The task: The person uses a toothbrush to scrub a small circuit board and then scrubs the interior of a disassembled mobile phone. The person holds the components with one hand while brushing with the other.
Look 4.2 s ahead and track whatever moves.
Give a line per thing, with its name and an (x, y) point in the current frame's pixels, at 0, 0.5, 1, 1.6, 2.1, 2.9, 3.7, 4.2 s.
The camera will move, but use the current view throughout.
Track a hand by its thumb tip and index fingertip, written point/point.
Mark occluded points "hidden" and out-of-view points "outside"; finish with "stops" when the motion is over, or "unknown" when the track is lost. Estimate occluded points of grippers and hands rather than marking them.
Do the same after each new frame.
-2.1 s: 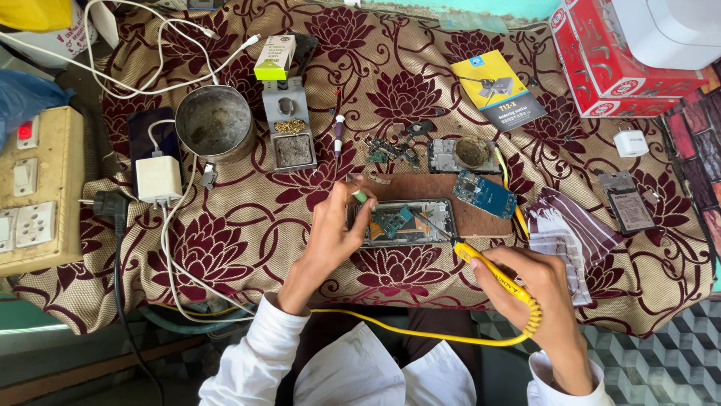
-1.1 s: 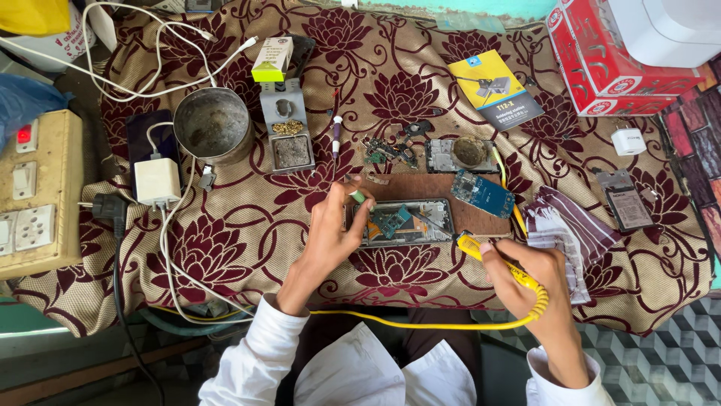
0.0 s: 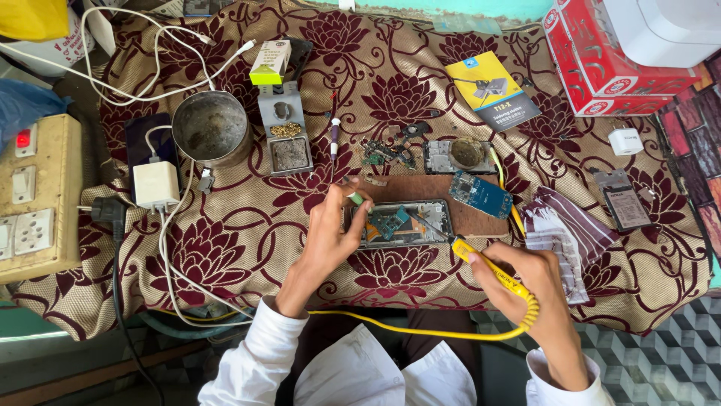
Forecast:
right hand: (474, 260)/(483, 269) (471, 264)/(477, 268) (468, 273)/(466, 260) (490, 258)/(491, 253) (472, 265)/(476, 262) (478, 255)/(495, 273) (470, 263)/(477, 268) (479, 250)/(493, 271)

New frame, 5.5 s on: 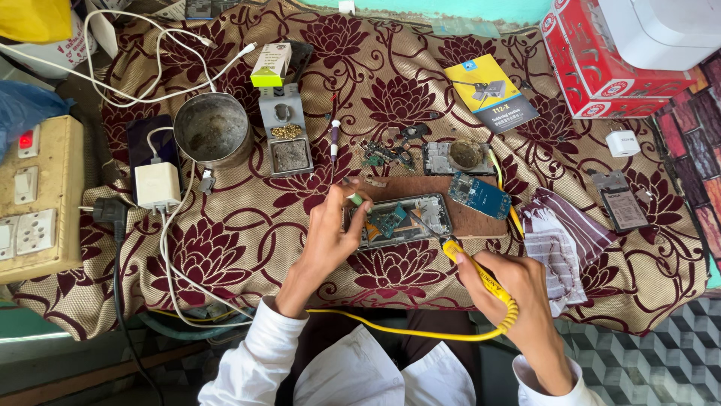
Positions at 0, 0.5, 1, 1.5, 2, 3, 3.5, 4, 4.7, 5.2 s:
yellow soldering iron: (467, 265) (467, 262) (476, 253) (474, 258) (472, 260) (466, 260) (461, 261) (458, 263) (457, 267) (464, 268)
right hand: (461, 260)/(476, 280) (467, 254)/(479, 276) (483, 245)/(481, 267) (469, 258)/(477, 265) (467, 269)/(468, 248) (463, 259)/(465, 243) (458, 262)/(461, 245) (453, 264)/(457, 248) (455, 267)/(458, 252) (462, 267)/(467, 256)

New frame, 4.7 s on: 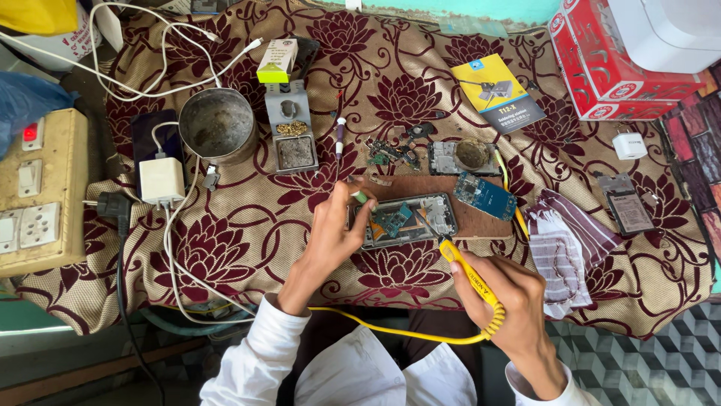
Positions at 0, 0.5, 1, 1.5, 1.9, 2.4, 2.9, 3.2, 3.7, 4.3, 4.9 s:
yellow soldering iron: (461, 267) (468, 268) (468, 264) (471, 264) (474, 259) (475, 256) (489, 252) (486, 253) (491, 250) (488, 251) (482, 250)
right hand: (459, 267)/(463, 252) (467, 267)/(471, 256) (466, 265)/(470, 254) (468, 263)/(474, 259) (470, 260)/(476, 256) (473, 256)/(475, 254) (490, 250)/(490, 245) (487, 252)/(486, 247) (490, 248)/(490, 243) (489, 250)/(487, 243) (484, 250)/(483, 244)

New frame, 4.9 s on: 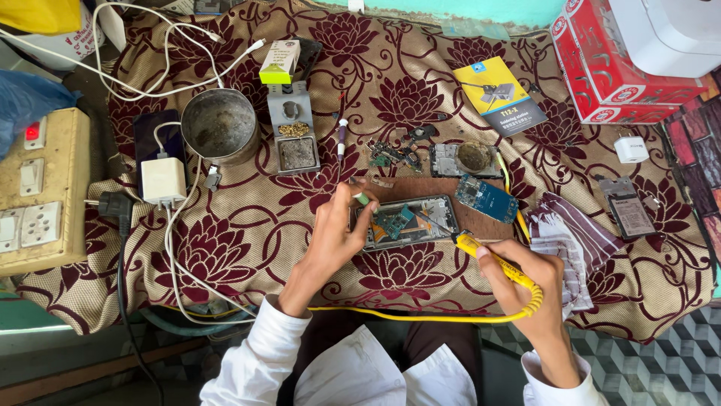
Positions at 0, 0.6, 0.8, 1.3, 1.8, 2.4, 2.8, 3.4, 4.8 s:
yellow soldering iron: (483, 254) (480, 258) (481, 258) (481, 259) (480, 260) (480, 286) (496, 271) (492, 270) (484, 276)
disassembled mobile phone: (407, 222) (406, 221) (406, 222) (406, 223) (407, 223) (405, 239) stops
right hand: (485, 254)/(484, 248) (479, 259)/(479, 251) (481, 259)/(480, 253) (480, 259)/(481, 255) (479, 262)/(479, 255) (476, 288)/(479, 282) (495, 271)/(497, 265) (492, 269)/(491, 263) (481, 276)/(486, 270)

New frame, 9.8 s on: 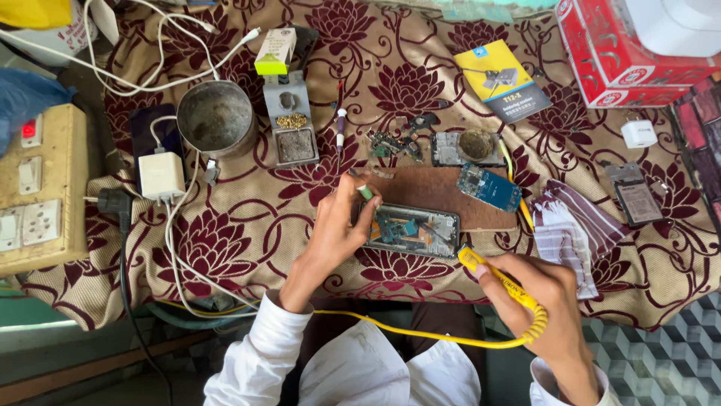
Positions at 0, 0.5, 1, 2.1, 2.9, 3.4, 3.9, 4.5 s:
yellow soldering iron: (488, 273) (487, 279) (482, 273) (408, 120) (303, 115) (290, 114) stops
small green-handled tool: (366, 193) (365, 194) (365, 195) (373, 205) (366, 210) (364, 202) (369, 202) (384, 209)
disassembled mobile phone: (409, 230) (407, 232) (407, 232) (411, 233) (390, 233) (394, 231) (408, 224) (410, 226)
left hand: (376, 202)/(364, 182) (376, 200)/(365, 179) (375, 202)/(363, 183) (375, 211)/(371, 203) (376, 214)/(365, 205) (379, 210)/(352, 194) (386, 204)/(356, 201) (383, 199)/(369, 187)
right hand: (485, 273)/(488, 267) (485, 278)/(484, 269) (478, 274)/(481, 269) (401, 116)/(407, 117) (304, 121)/(307, 120) (338, 117)/(330, 99) (519, 177)/(524, 176) (515, 178)/(517, 177)

